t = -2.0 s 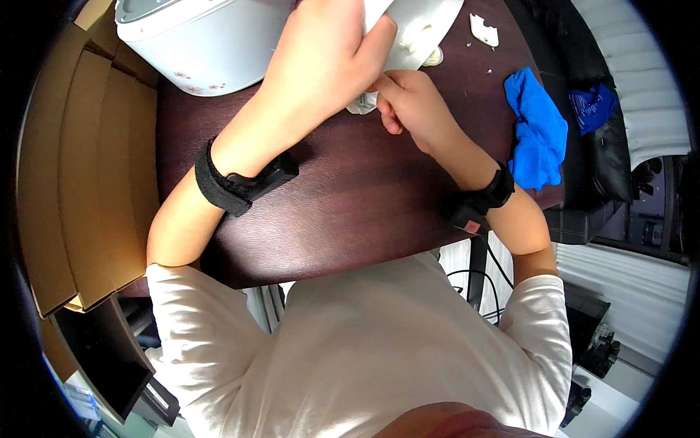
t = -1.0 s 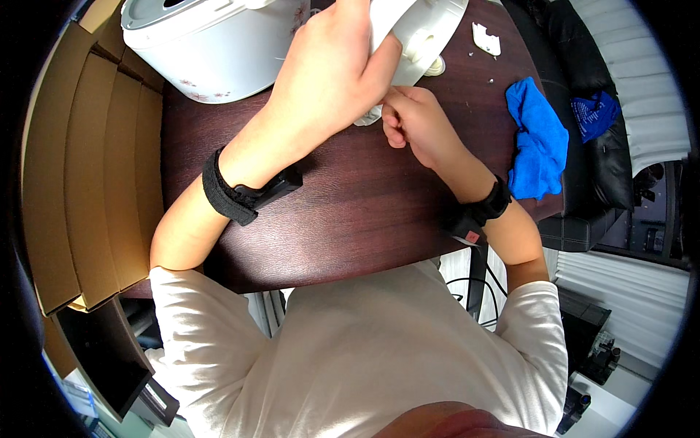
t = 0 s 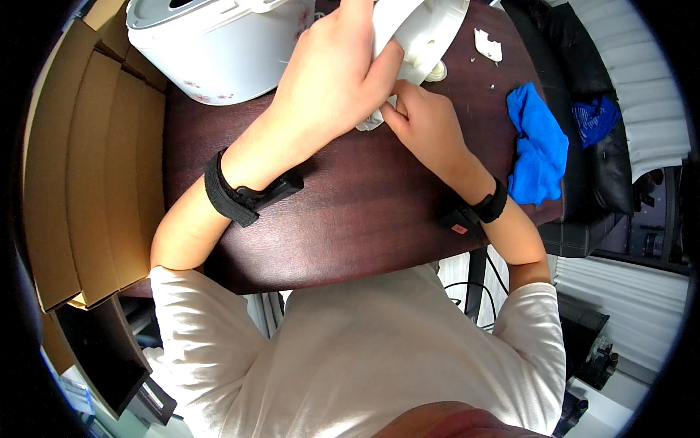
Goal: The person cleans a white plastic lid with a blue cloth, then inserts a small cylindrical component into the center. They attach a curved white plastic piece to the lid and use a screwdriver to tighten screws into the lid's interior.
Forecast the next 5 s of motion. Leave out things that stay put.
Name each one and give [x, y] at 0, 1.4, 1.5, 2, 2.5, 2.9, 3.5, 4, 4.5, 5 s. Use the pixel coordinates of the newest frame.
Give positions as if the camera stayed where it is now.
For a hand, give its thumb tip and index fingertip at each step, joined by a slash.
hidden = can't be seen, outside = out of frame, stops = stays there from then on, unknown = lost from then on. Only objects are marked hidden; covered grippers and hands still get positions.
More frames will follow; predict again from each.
left hand: [388, 35]/outside [388, 33]/outside [392, 37]/outside [400, 43]/[395, 0] [396, 41]/[390, 0] [398, 43]/[390, 3] [398, 47]/[393, 1] [399, 51]/[395, 3] [388, 33]/outside [376, 30]/outside
right hand: [380, 101]/[389, 93] [376, 100]/[387, 98] [375, 98]/[383, 97] [381, 98]/[389, 99] [379, 95]/[383, 100] [381, 104]/[391, 100] [378, 101]/[389, 101] [381, 90]/[375, 106] [434, 91]/[439, 95] [490, 86]/[499, 89]

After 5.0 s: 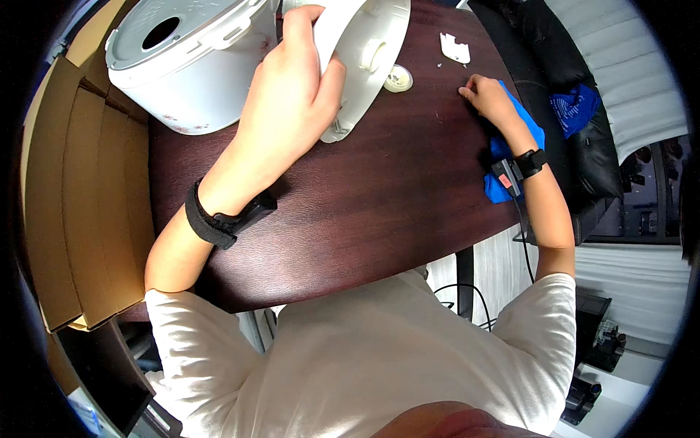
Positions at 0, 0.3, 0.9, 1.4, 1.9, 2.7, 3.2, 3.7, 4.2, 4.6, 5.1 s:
small metal screw: [458, 91] [461, 91] [344, 105] [344, 104] hidden hidden hidden hidden hidden hidden hidden
right hand: [461, 89]/[471, 91] [461, 86]/[467, 86] [356, 105]/[354, 99] [352, 103]/[354, 101] [354, 102]/[350, 115] [356, 105]/[359, 103] [353, 106]/[357, 105] [352, 104]/[357, 104] [354, 110]/[360, 105] [353, 98]/[347, 117] [351, 107]/[360, 105]

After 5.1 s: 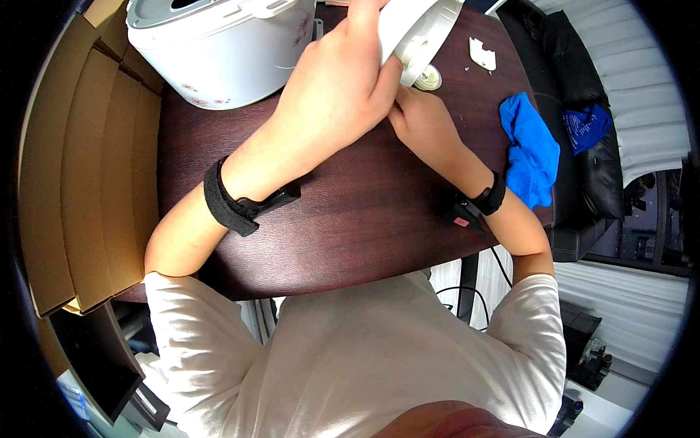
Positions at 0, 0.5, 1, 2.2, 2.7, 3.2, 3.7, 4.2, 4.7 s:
white plastic lid: [413, 44] [417, 42] hidden [394, 42] [385, 84] [387, 99] [391, 106] [397, 107] [401, 103]
small metal screw: hidden hidden hidden hidden hidden hidden [484, 71] [420, 69] [417, 62]
right hand: [379, 99]/[388, 99] [382, 95]/[382, 110] [382, 89]/[378, 105] [379, 97]/[383, 87] [487, 88]/[488, 84] [497, 75]/[500, 76] [484, 69]/[491, 70] [427, 69]/[421, 72] [423, 65]/[416, 67]

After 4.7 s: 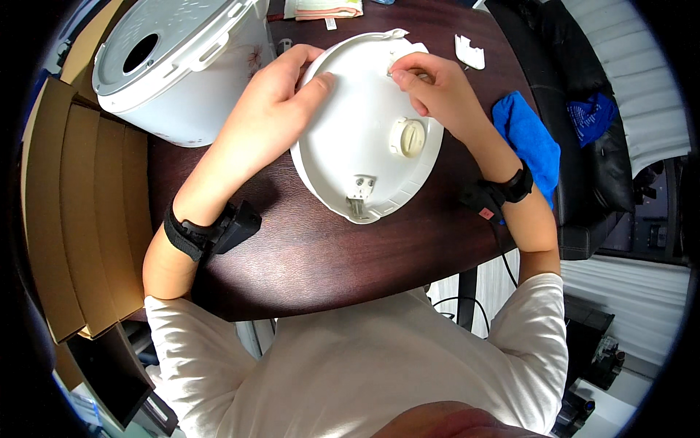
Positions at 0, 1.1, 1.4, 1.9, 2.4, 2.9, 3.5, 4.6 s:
white plastic lid: [366, 125] [374, 124] [373, 122] [373, 123] [372, 126] [375, 127] [381, 130] [383, 119]
small metal screw: [389, 73] [401, 65] [400, 65] [395, 64] hidden hidden hidden [407, 69]
left hand: [334, 73]/[334, 68] [344, 86]/[339, 62] [345, 85]/[341, 63] [344, 84]/[337, 62] [346, 85]/[338, 61] [350, 94]/[340, 67] [357, 101]/[349, 71] [332, 83]/[332, 62]
right hand: [395, 75]/[390, 78] [406, 71]/[407, 62] [403, 71]/[407, 65] [390, 72]/[407, 73] [397, 64]/[409, 72] [404, 66]/[416, 80] [412, 76]/[425, 84] [454, 74]/[455, 68]

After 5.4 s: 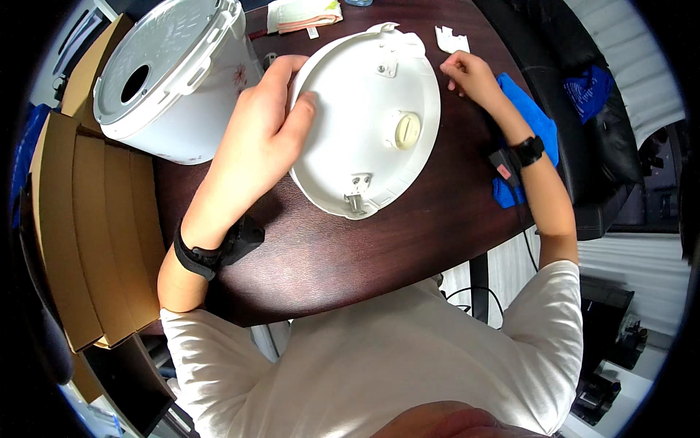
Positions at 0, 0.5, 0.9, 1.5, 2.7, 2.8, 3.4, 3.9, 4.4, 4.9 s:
white plastic lid: [365, 122] [369, 127] [370, 129] [373, 131] [372, 136] [371, 134] [375, 137] [376, 140] stops
small metal screw: [382, 68] [385, 74] [384, 75] [388, 76] [387, 80] [386, 79] [389, 82] stops
small metal screw: [442, 68] [395, 80] [394, 83] [400, 81] [403, 78] [401, 79] [406, 82] [402, 88] hidden hidden
left hand: [311, 94]/[312, 74] [316, 99]/[316, 79] [319, 103]/[320, 80] [325, 107]/[324, 81] [327, 106]/[328, 83] [327, 107]/[328, 83] [334, 108]/[330, 88] [339, 107]/[334, 92] [341, 112]/[333, 93] [344, 115]/[334, 96]
right hand: [442, 65]/[444, 69] [398, 82]/[403, 77] [395, 87]/[397, 76] [404, 85]/[404, 77] [403, 81]/[400, 79] [405, 84]/[404, 81] [411, 86]/[411, 80] [406, 94]/[409, 87] [402, 88]/[415, 91] [406, 92]/[418, 95]

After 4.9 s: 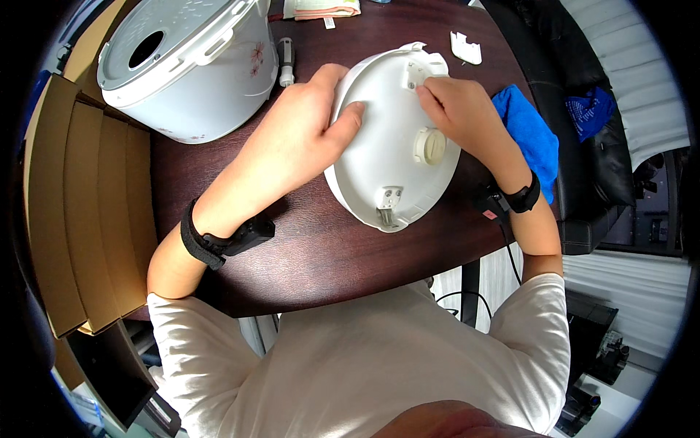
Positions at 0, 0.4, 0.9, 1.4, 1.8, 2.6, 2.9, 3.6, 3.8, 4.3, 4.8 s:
white plastic lid: [393, 138] [393, 140] [393, 140] [394, 147] [394, 148] [394, 152] [400, 160] [385, 160] stops
gray-handled screwdriver: [287, 78] [287, 78] [287, 78] [287, 78] [287, 78] [287, 78] [287, 78] [287, 78] [287, 78] [291, 77] [291, 58]
small metal screw: [411, 84] [413, 85] [415, 86] [414, 93] [414, 93] [413, 97] [406, 100] [393, 108] stops
small metal screw: hidden hidden [428, 91] hidden hidden hidden hidden [400, 112] stops
left hand: [362, 107]/[352, 86] [362, 108]/[352, 87] [362, 109]/[354, 88] [364, 109]/[355, 92] [365, 111]/[357, 91] [367, 110]/[360, 94] [367, 110]/[361, 98] [351, 112]/[346, 115] [354, 111]/[346, 113] [351, 113]/[345, 114] [364, 108]/[350, 110]
right hand: [421, 92]/[431, 96] [427, 96]/[433, 89] [432, 98]/[435, 88] [428, 100]/[435, 95] [424, 99]/[435, 104] [430, 101]/[439, 102] [439, 96]/[444, 114] [332, 41]/[296, 26] [328, 49]/[293, 33] [329, 59]/[296, 47] [334, 39]/[312, 26]

